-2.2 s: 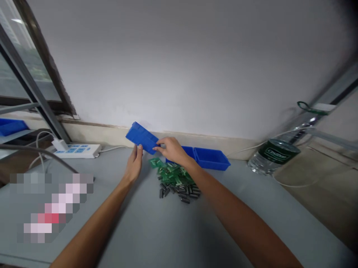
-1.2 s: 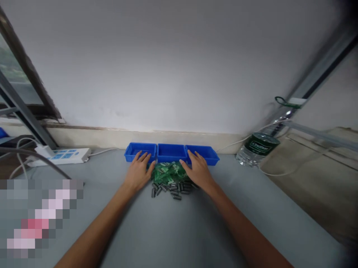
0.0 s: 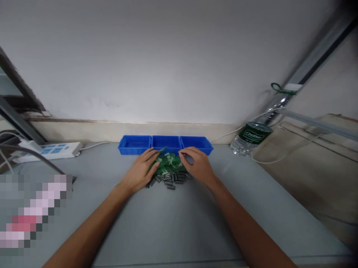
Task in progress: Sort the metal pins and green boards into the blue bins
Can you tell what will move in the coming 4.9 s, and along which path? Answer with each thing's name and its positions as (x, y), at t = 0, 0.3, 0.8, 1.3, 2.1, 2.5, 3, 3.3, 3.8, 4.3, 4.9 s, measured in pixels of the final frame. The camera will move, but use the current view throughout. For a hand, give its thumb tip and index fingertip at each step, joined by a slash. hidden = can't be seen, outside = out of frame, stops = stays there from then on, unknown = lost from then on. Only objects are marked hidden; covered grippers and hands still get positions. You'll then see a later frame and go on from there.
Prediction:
bagged green circuit board: (163, 155) (165, 151) (146, 139) (136, 145) (136, 145) (136, 145) hidden hidden hidden hidden hidden
bagged green circuit board: hidden hidden hidden (176, 159) (169, 160) (147, 143) (136, 145) (136, 145) (136, 145) (136, 145) hidden
bagged green circuit board: hidden hidden hidden hidden hidden hidden hidden (171, 159) (168, 159) (158, 146) (138, 145)
left hand: (158, 164)/(162, 154) (151, 152)/(160, 154) (145, 151)/(150, 143) (154, 157)/(158, 152) (162, 165)/(166, 169) (147, 151)/(149, 148) (150, 156)/(154, 149) (155, 158)/(160, 156) (164, 167)/(168, 170) (153, 155)/(156, 151) (153, 155)/(156, 152)
right hand: (182, 154)/(177, 154) (171, 157)/(170, 150) (183, 157)/(178, 153) (190, 168)/(182, 166) (174, 157)/(175, 152) (178, 177)/(183, 168) (184, 173)/(178, 169) (184, 159)/(178, 158) (173, 158)/(173, 152) (178, 151)/(178, 149) (179, 158)/(179, 154)

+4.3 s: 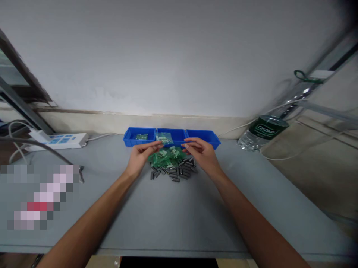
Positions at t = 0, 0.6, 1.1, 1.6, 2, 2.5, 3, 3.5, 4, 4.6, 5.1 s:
bagged green circuit board: (163, 138) (143, 136) (143, 136) (143, 136) hidden hidden hidden hidden hidden hidden hidden
bagged green circuit board: hidden (178, 153) (190, 147) (168, 145) (140, 135) (140, 137) (140, 137) hidden hidden hidden hidden
bagged green circuit board: hidden hidden hidden hidden hidden (177, 154) (172, 152) (157, 138) (143, 137) stops
bagged green circuit board: hidden hidden hidden hidden hidden hidden hidden hidden hidden (179, 149) (170, 149)
left hand: (158, 147)/(162, 143) (158, 147)/(161, 144) (164, 148)/(166, 148) (166, 147)/(164, 155) (145, 138)/(147, 137) (152, 141)/(154, 140) (169, 153)/(166, 153) (152, 140)/(153, 137) (141, 148)/(148, 138) (157, 150)/(162, 143) (168, 151)/(165, 150)
right hand: (184, 144)/(184, 142) (184, 152)/(184, 147) (196, 141)/(193, 137) (182, 147)/(180, 141) (178, 157)/(170, 148) (186, 150)/(177, 148) (179, 149)/(176, 146) (180, 149)/(178, 142) (177, 157)/(171, 150) (187, 148)/(179, 143) (178, 152)/(176, 142)

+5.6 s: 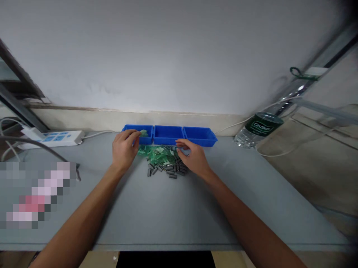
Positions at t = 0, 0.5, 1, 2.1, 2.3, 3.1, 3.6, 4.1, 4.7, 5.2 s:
bagged green circuit board: hidden hidden (173, 149) (142, 134) (140, 133) (138, 133) (138, 133) (138, 133) hidden hidden
bagged green circuit board: hidden hidden hidden hidden hidden (163, 152) (166, 147) (167, 145) (141, 133) (138, 132)
left hand: (138, 136)/(143, 134) (141, 144)/(147, 136) (151, 145)/(156, 141) (137, 137)/(143, 137) (138, 144)/(148, 136) (157, 153)/(161, 146) (164, 154)/(162, 133) (163, 152)/(162, 140) (133, 139)/(140, 136) (157, 159)/(162, 149)
right hand: (178, 149)/(174, 142) (176, 157)/(171, 148) (180, 148)/(174, 144) (176, 144)/(175, 143) (177, 143)/(175, 143) (178, 148)/(174, 145) (171, 149)/(169, 143) (170, 148)/(171, 148) (178, 142)/(177, 143) (176, 143)/(175, 144)

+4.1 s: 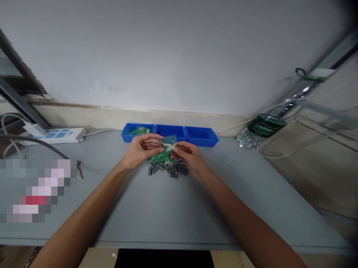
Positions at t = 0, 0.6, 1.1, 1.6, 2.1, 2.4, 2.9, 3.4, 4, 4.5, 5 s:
bagged green circuit board: (169, 144) (143, 131) (140, 131) (140, 131) (140, 131) (140, 131) hidden hidden hidden hidden hidden
bagged green circuit board: hidden hidden (158, 154) (160, 153) (167, 144) (167, 145) (142, 132) (142, 131) (140, 130) (140, 130) hidden
bagged green circuit board: hidden hidden hidden hidden hidden hidden (145, 149) (145, 149) (144, 147) (167, 147) (142, 130)
left hand: (164, 150)/(163, 139) (134, 137)/(141, 134) (158, 158)/(163, 148) (156, 152)/(161, 149) (163, 146)/(162, 142) (163, 148)/(162, 143) (134, 136)/(140, 137) (141, 143)/(147, 138) (139, 145)/(149, 140) (164, 150)/(162, 144) (138, 130)/(143, 128)
right hand: (172, 147)/(172, 147) (179, 141)/(179, 142) (178, 142)/(177, 143) (178, 142)/(177, 143) (168, 152)/(169, 153) (169, 154)/(170, 154) (173, 146)/(171, 147) (173, 146)/(170, 147) (173, 147)/(171, 148) (168, 153)/(168, 152) (175, 144)/(173, 143)

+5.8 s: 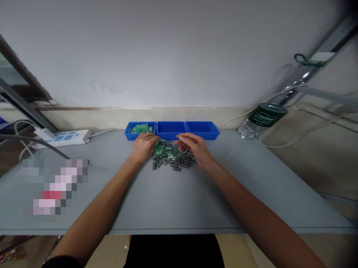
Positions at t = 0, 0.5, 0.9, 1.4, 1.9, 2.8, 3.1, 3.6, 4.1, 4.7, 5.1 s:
bagged green circuit board: (159, 146) (170, 143) (171, 141) (144, 128) (142, 129) (142, 129) hidden hidden hidden hidden hidden
bagged green circuit board: hidden hidden hidden (154, 148) (156, 148) (168, 142) (157, 132) (143, 129) (142, 129) (142, 129) hidden
bagged green circuit board: hidden hidden hidden hidden hidden hidden (161, 152) (161, 152) (161, 152) (167, 141) (160, 136)
left hand: (155, 141)/(162, 140) (167, 143)/(166, 136) (167, 143)/(164, 138) (137, 130)/(142, 128) (148, 146)/(158, 140) (164, 145)/(163, 138) (154, 135)/(153, 134) (136, 137)/(141, 132) (156, 155)/(165, 148) (166, 144)/(161, 144) (158, 136)/(156, 134)
right hand: (178, 137)/(177, 138) (170, 148)/(171, 147) (171, 144)/(173, 147) (176, 137)/(174, 142) (177, 137)/(175, 141) (170, 145)/(173, 148) (172, 142)/(171, 144) (174, 140)/(172, 143) (175, 140)/(173, 143) (171, 145)/(171, 146) (171, 144)/(171, 143)

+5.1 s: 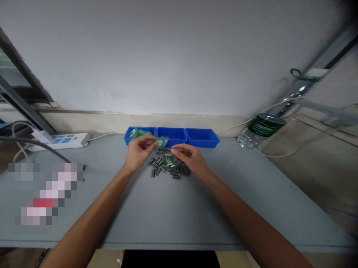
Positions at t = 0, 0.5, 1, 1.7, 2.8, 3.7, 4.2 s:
bagged green circuit board: (160, 142) (144, 134) (142, 134) (142, 134) hidden hidden hidden
bagged green circuit board: (171, 160) (171, 160) (168, 159) (171, 147) (142, 134) stops
small metal pin: hidden hidden hidden hidden hidden (174, 152) (179, 144)
small metal pin: hidden hidden hidden hidden hidden (162, 151) (157, 156)
left hand: (158, 142)/(156, 140) (143, 144)/(153, 138) (153, 150)/(159, 149) (167, 151)/(163, 146) (150, 153)/(155, 153) (163, 153)/(162, 148) (155, 158)/(159, 157)
right hand: (171, 151)/(171, 149) (174, 148)/(172, 149) (174, 162)/(166, 158) (172, 151)/(172, 150) (179, 143)/(177, 146) (174, 151)/(173, 149) (176, 145)/(172, 140)

